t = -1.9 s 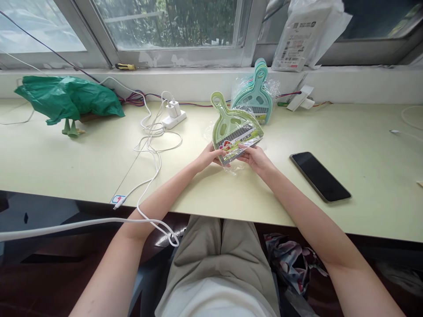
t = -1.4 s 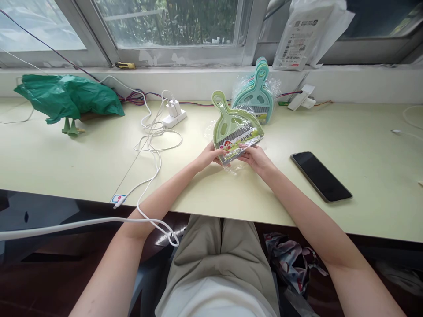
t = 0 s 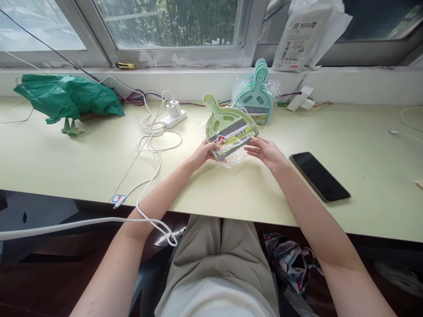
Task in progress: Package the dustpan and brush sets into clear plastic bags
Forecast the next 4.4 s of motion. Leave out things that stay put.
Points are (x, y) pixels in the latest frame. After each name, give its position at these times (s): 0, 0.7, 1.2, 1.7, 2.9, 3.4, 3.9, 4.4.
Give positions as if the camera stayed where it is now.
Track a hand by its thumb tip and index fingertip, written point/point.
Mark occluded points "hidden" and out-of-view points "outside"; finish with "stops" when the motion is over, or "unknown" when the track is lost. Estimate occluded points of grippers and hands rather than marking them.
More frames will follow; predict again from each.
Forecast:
left hand: (220, 148)/(224, 139) (212, 143)/(218, 139) (209, 142)/(215, 137) (211, 144)/(218, 139) (221, 153)/(226, 149) (221, 157)/(226, 149) (222, 146)/(226, 147) (222, 147)/(223, 141)
right hand: (251, 138)/(249, 139) (255, 139)/(254, 138) (260, 138)/(257, 137) (251, 139)/(250, 128) (259, 134)/(253, 133) (254, 136)/(254, 127) (250, 139)/(247, 132) (254, 136)/(253, 130)

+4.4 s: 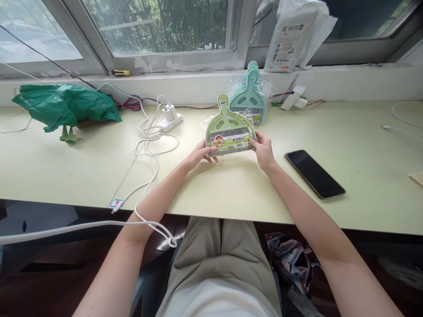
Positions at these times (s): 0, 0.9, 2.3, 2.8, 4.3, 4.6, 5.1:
right hand: (248, 136)/(247, 130) (239, 141)/(247, 131) (243, 140)/(248, 134) (244, 140)/(246, 132) (232, 148)/(246, 134) (235, 148)/(246, 134) (235, 148)/(244, 133)

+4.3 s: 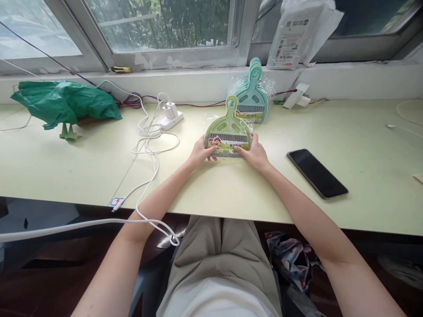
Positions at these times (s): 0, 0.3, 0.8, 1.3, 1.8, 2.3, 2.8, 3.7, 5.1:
green dustpan and brush set in clear bag: (229, 134) (228, 134) (227, 134) (224, 136) (223, 139) (224, 139) (207, 124) (203, 102) (203, 92)
left hand: (221, 147)/(214, 140) (218, 146)/(214, 140) (220, 147)/(212, 138) (219, 148)/(207, 132) (215, 148)/(207, 135) (211, 147)/(210, 135) (191, 134)/(185, 124) (196, 140)/(201, 138) (196, 139)/(202, 138)
right hand: (233, 147)/(247, 133) (236, 147)/(247, 132) (236, 147)/(245, 132) (233, 148)/(242, 132) (237, 152)/(238, 136) (241, 151)/(240, 135) (223, 134)/(222, 122) (218, 113)/(220, 103) (214, 108)/(222, 97)

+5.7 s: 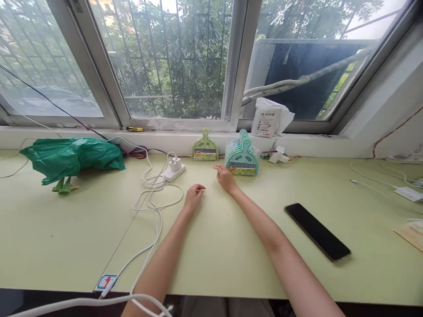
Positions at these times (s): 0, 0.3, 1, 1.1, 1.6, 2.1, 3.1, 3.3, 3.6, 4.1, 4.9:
light blue dustpan: (242, 158) (242, 158) (239, 162) (236, 165) (224, 183) (222, 180) (232, 184) (233, 186) (233, 187) (234, 190) (243, 184)
light blue hand brush: (242, 158) (242, 158) (239, 161) (236, 164) (225, 182) (223, 179) (231, 184) (231, 186) (232, 186) (233, 190) (242, 184)
clear plastic bag: (242, 155) (242, 155) (239, 159) (236, 162) (225, 183) (222, 180) (232, 187) (232, 188) (230, 190) (223, 191) (185, 178)
yellow-green paper label: (242, 170) (242, 170) (238, 172) (235, 175) (228, 195) (227, 192) (242, 192) (243, 193) (245, 194) (248, 195) (254, 189)
left hand: (200, 191)/(205, 190) (201, 190)/(205, 190) (205, 182)/(207, 180) (207, 181)/(207, 177) (220, 186)/(218, 182) (216, 182)/(216, 179) (219, 188)/(221, 188) (221, 191)/(222, 192) (215, 186)/(217, 186) (208, 173)/(210, 175) (170, 183)/(164, 178)
right hand: (220, 173)/(213, 166) (250, 173)/(259, 166) (249, 177)/(253, 173) (248, 179)/(251, 173) (243, 190)/(241, 179) (236, 195)/(234, 197) (243, 187)/(249, 183) (243, 188)/(247, 181) (246, 188)/(248, 181) (247, 190)/(247, 180) (254, 185)/(258, 179)

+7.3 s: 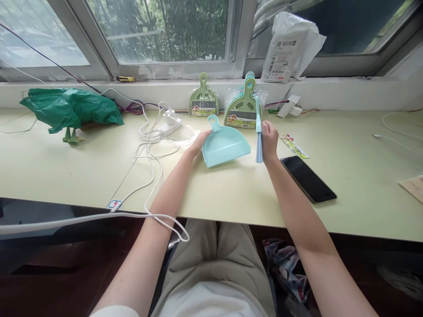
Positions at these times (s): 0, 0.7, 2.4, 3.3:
light blue dustpan: (224, 146) (214, 153) (215, 154) (222, 149)
light blue hand brush: (258, 134) (248, 154) (251, 154) (250, 149)
left hand: (211, 130)/(216, 135) (209, 138)/(210, 142) (203, 128)/(203, 132) (206, 141)/(207, 143)
right hand: (265, 122)/(254, 130) (252, 143)/(251, 146) unknown

